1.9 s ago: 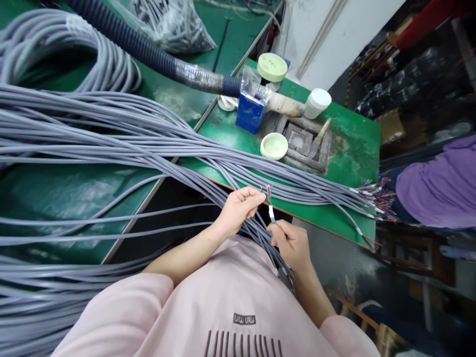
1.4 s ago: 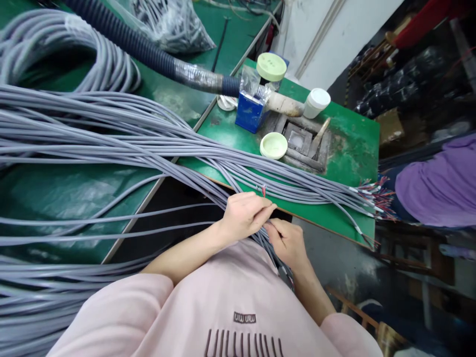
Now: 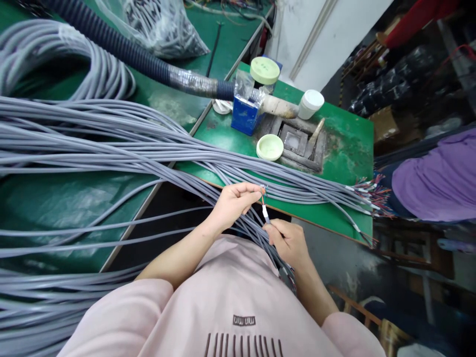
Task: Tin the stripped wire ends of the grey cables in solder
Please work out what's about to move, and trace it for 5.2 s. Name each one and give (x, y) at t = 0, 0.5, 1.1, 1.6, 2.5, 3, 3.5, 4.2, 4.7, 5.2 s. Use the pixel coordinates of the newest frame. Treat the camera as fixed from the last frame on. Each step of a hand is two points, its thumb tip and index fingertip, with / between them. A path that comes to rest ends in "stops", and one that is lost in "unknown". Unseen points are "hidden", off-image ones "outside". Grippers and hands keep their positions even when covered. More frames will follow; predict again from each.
grey cable with stripped wire ends: (268, 221) (267, 221) (279, 229) (284, 223) (295, 183) (295, 178) (309, 170) (308, 173) (320, 179) hidden
left hand: (265, 193)/(263, 193) (266, 194)/(265, 193) (271, 202)/(269, 203) (281, 195)/(273, 201) (260, 179)/(261, 177) (260, 180)/(261, 181) (260, 180)/(262, 179) (264, 184)/(264, 181) (264, 182)/(263, 180) (280, 206)/(280, 202)
right hand: (267, 225)/(269, 242) (267, 224)/(270, 243) (272, 218)/(265, 218) (282, 200)/(277, 199) (276, 142)/(283, 152) (269, 146)/(275, 153) (298, 131)/(303, 140) (300, 139)/(302, 143) (332, 134)/(333, 146) (328, 272)/(328, 272)

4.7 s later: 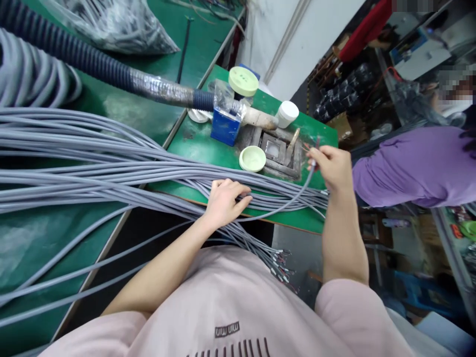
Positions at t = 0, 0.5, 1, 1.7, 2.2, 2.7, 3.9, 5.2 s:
grey cable with stripped wire ends: hidden hidden (289, 219) (297, 253) (281, 253) (266, 246) (262, 245) (294, 229)
left hand: (251, 197)/(250, 194) (268, 219)/(267, 214) (288, 220)/(282, 217) (301, 253)/(298, 245) (283, 249)/(278, 244) (269, 229)/(258, 231) (266, 226)/(260, 219) (261, 204)/(258, 200)
right hand: (310, 150)/(311, 160) (312, 272)/(312, 271) (305, 221)/(296, 217) (291, 262)/(278, 262) (276, 257)/(272, 270) (260, 250)/(266, 267) (257, 249)/(266, 266) (277, 180)/(275, 193)

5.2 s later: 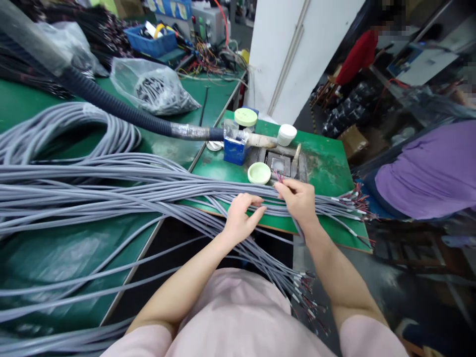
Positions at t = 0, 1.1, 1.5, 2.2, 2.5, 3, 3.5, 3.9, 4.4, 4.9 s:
grey cable with stripped wire ends: (298, 227) (307, 206) (309, 200) (307, 198) (308, 199) (301, 207) (310, 198) (310, 197) (308, 198) (313, 213)
left hand: (266, 207)/(263, 204) (258, 206)/(259, 204) stops
right hand: (276, 183)/(277, 195) (269, 164)/(270, 171) (287, 161)/(286, 165) (286, 162)/(285, 167) (277, 157)/(278, 166) (262, 170)/(263, 176) (280, 157)/(281, 165) (287, 160)/(288, 166) (286, 163)/(286, 168) (289, 167)/(290, 178)

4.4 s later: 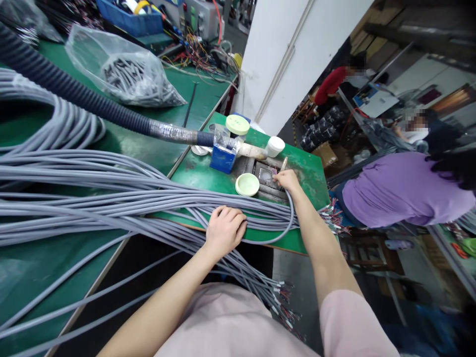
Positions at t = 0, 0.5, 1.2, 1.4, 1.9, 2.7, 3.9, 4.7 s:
grey cable with stripped wire ends: (292, 212) (300, 232) (275, 250) (276, 252) (278, 291) (269, 303) (252, 301) (255, 284)
left hand: (245, 221)/(246, 219) (246, 221)/(248, 221) (265, 240)/(268, 238) (268, 240)/(266, 234) (283, 272)/(281, 273) (276, 286)/(275, 286) (259, 277)/(259, 277) (261, 264)/(260, 261)
right hand: (274, 176)/(273, 181) (280, 184)/(280, 195) (275, 246)/(268, 228) (277, 250)/(276, 229) (272, 251)/(271, 255) (283, 254)/(275, 255) (287, 232)/(282, 235) (267, 245)/(266, 241)

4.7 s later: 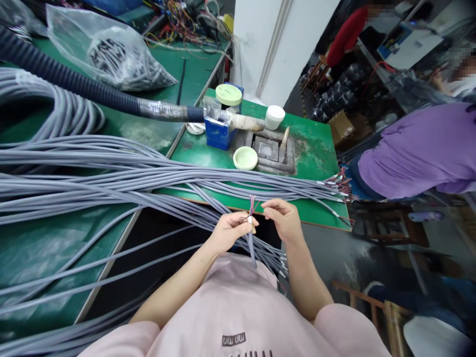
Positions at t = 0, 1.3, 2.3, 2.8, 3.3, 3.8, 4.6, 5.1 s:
grey cable with stripped wire ends: (251, 243) (258, 253) (258, 255) (255, 252) (255, 248) (269, 228) (286, 167) (284, 166)
left hand: (255, 225)/(257, 225) (266, 242)/(264, 244) (267, 244)/(265, 246) (258, 239)/(261, 239) (254, 234)/(258, 232) (248, 195)/(253, 192) (217, 185)/(220, 184) (218, 185)/(220, 184)
right hand: (262, 210)/(262, 207) (260, 214)/(258, 216) (262, 216)/(264, 220) (275, 201)/(276, 207) (267, 209)/(267, 214) (257, 218)/(248, 211) (255, 149)/(250, 148) (253, 149)/(249, 149)

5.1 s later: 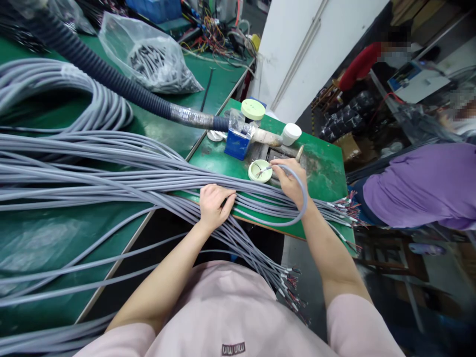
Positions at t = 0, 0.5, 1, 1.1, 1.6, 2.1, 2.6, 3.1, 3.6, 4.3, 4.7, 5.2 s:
grey cable with stripped wire ends: (303, 186) (319, 170) (310, 167) (308, 167) (319, 230) (272, 260) (268, 271) (274, 283) (271, 275) (265, 271) (268, 267) (279, 265)
left hand: (234, 195)/(235, 194) (235, 195)/(236, 194) (235, 196)/(237, 194) (235, 196)/(236, 194) (235, 196)/(240, 193) (271, 239)/(278, 243) (271, 245)/(274, 257) (280, 255)/(279, 262) (270, 235)/(267, 234) (268, 231)/(263, 231) stops
right hand: (275, 166)/(269, 165) (303, 148)/(298, 149) (296, 148)/(292, 149) (295, 148)/(291, 150) (298, 203)/(292, 195) (274, 268)/(263, 268) (269, 276)/(258, 280) (274, 266)/(260, 275) (261, 251)/(256, 261) (254, 248)/(254, 261) (258, 245)/(257, 250) (268, 227)/(264, 237)

